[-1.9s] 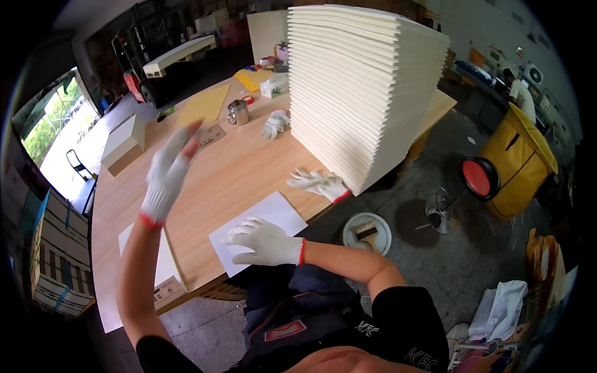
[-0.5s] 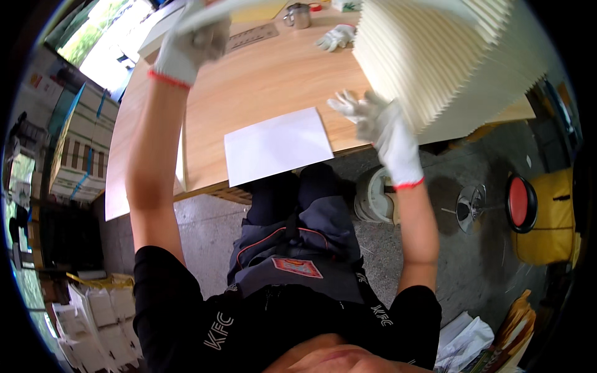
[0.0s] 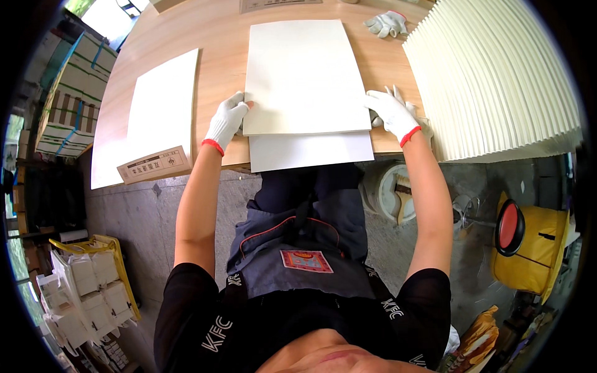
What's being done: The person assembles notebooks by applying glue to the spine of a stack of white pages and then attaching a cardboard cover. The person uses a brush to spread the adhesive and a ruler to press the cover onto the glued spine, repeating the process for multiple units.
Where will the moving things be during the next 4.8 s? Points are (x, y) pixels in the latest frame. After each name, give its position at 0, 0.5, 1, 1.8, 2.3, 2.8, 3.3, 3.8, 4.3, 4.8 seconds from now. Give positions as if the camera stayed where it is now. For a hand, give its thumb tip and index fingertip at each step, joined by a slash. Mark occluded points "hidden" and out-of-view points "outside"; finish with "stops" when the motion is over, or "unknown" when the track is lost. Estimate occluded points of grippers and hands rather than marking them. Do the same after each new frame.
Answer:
brown printed cover sheet with white back: (312, 149) (311, 154) (311, 155) (311, 152) (312, 153) (310, 151) (310, 150) (312, 150) (314, 148) (306, 120)
left hand: (245, 107)/(248, 100) (264, 153)/(245, 133) (262, 156)/(245, 137) (270, 156)/(253, 128) (262, 155)/(246, 139) (266, 159)/(254, 128) (257, 146)/(244, 125) (258, 156)/(245, 133) (271, 162)/(272, 135) (269, 119)/(259, 118)
right hand: (361, 97)/(361, 103) (358, 138)/(374, 114) stops

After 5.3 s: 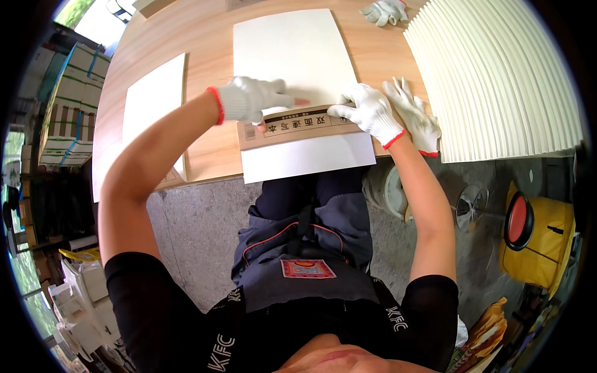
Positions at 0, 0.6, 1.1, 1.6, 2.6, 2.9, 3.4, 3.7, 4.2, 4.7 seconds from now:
cream paper pad: (291, 63) (292, 58) (294, 59) (288, 60) (285, 53) (259, 74) (144, 111) (160, 122) (160, 114) (146, 115)
brown printed cover sheet with white back: (300, 125) (296, 127) (304, 125) (304, 123) (300, 102) (254, 134) (153, 177) (164, 172) (165, 171) (144, 187)
loose white work glove with red cuff: (414, 116) (349, 120) (221, 150) (382, 111) (408, 113) (413, 114) stops
left hand: (260, 125)/(295, 106) (264, 121)/(316, 120) (273, 116)/(326, 120) (299, 117)/(319, 114) (236, 115)/(239, 113) (191, 143)/(190, 124) (119, 180)/(118, 173) (132, 175)/(130, 171) (134, 175)/(130, 169) (175, 80)/(154, 33)
right hand: (330, 113)/(347, 109) (373, 125)/(367, 113) (239, 149)/(237, 142) (398, 122)/(396, 110) (346, 51)/(344, 60) (319, 66)/(313, 65) (174, 112)/(182, 105) (181, 118)/(195, 112) (183, 120)/(191, 114) (202, 186)/(216, 168)

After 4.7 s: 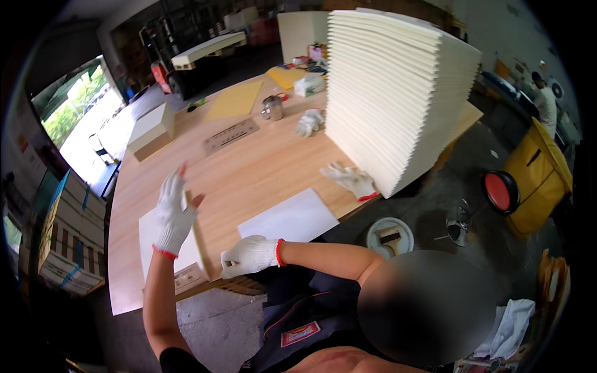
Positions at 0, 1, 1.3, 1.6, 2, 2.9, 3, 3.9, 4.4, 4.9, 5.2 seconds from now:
cream paper pad: (401, 19) (432, 31) (438, 33) (435, 28) (419, 24) (278, 188) (271, 192) (264, 194) stops
brown printed cover sheet with white back: (287, 219) (287, 219) (287, 219) (287, 219) (287, 219) (287, 219) (287, 219) (290, 240) stops
left hand: (196, 201)/(182, 168) (388, 22)/(388, 16) (399, 17)/(401, 16) (404, 17)/(406, 12) outside/(386, 6) (233, 212)/(230, 197) (233, 225)/(228, 211) (258, 260)/(242, 250) (257, 260)/(241, 253) (257, 260)/(241, 250) (256, 260)/(240, 246)
right hand: (226, 273)/(232, 264) (307, 250)/(311, 247) (313, 251)/(317, 250) (315, 253)/(316, 253) (316, 259)/(316, 258) (313, 168)/(309, 169) (303, 178)/(304, 179) (323, 219)/(326, 193) unknown

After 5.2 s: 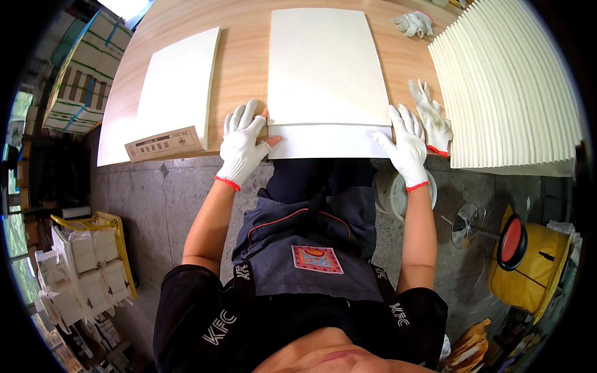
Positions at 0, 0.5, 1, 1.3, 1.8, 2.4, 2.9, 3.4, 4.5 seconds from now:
cream paper pad: (325, 66) (331, 66) (330, 56) (331, 55) (332, 56) (327, 46) (329, 52) (333, 49) (326, 55)
brown printed cover sheet with white back: (328, 142) (336, 140) (336, 113) (337, 112) (334, 110) (329, 109) (322, 111) (335, 109) (325, 107)
loose white work glove with red cuff: (432, 117) (432, 117) (432, 117) (432, 117) (432, 117) (434, 117) (312, 112) (261, 111) (431, 126)
left hand: (274, 140)/(263, 115) (291, 151)/(295, 114) (289, 108)/(285, 104) (290, 108)/(279, 106) (289, 107)/(277, 104) (292, 107)/(341, 106) (297, 102)/(339, 106) (297, 105)/(341, 105) (283, 107)/(285, 106)
right hand: (375, 134)/(396, 108) (377, 132)/(398, 106) (361, 103)/(375, 103) (361, 103)/(369, 104) (361, 102)/(370, 104) (382, 101)/(390, 87) (305, 124)/(319, 106) (266, 123)/(250, 115) (382, 125)/(375, 109)

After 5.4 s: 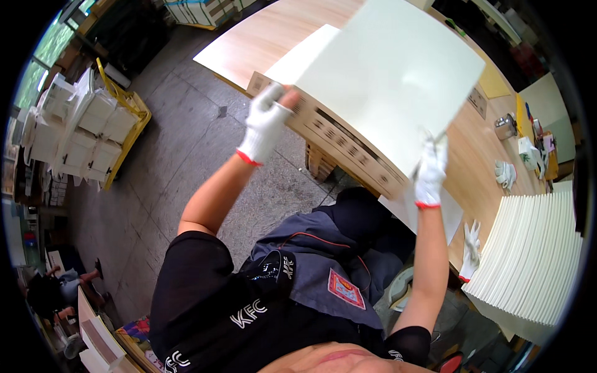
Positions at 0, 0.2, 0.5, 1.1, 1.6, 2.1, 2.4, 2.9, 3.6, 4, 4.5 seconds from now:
cream paper pad: (387, 89) (337, 63) (328, 78) (332, 71) (349, 71) stops
brown printed cover sheet with white back: (345, 143) (300, 107) (304, 113) (300, 110) (304, 108) stops
left hand: (300, 95)/(300, 91) (259, 70)/(257, 69) (264, 80)/(261, 76) (269, 75)/(265, 63) (544, 224)/(569, 224) unknown
right hand: (429, 135)/(431, 124) (371, 91)/(375, 97) (364, 99)/(371, 108) (366, 114)/(376, 109) (391, 214)/(395, 202) (412, 252)/(412, 239) (410, 254)/(406, 243) (402, 257)/(397, 249) (437, 259)/(432, 253) (477, 208)/(464, 209) (456, 215)/(464, 216)

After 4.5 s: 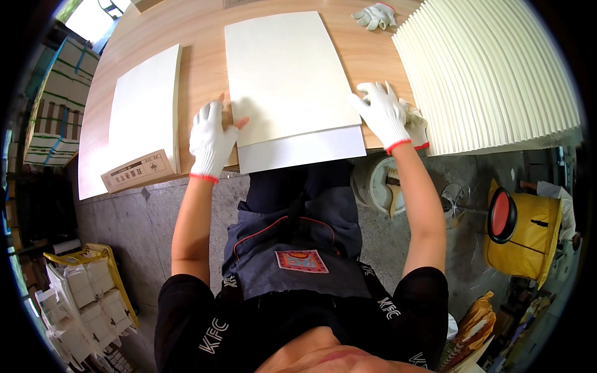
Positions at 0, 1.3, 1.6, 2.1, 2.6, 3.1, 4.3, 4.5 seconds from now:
cream paper pad: (287, 76) (291, 75) (289, 74) (286, 74) (288, 75) (287, 74) (287, 64) (287, 61)
brown printed cover sheet with white back: (301, 149) (301, 150) (300, 150) (298, 150) (299, 150) (299, 150) (301, 121) (299, 120)
left hand: (244, 125)/(221, 102) (250, 156)/(231, 128) (250, 156)/(232, 130) (249, 153)/(229, 128) (249, 154)/(234, 137) (251, 155)/(237, 129) (260, 121)/(257, 119) (263, 121)/(250, 120)

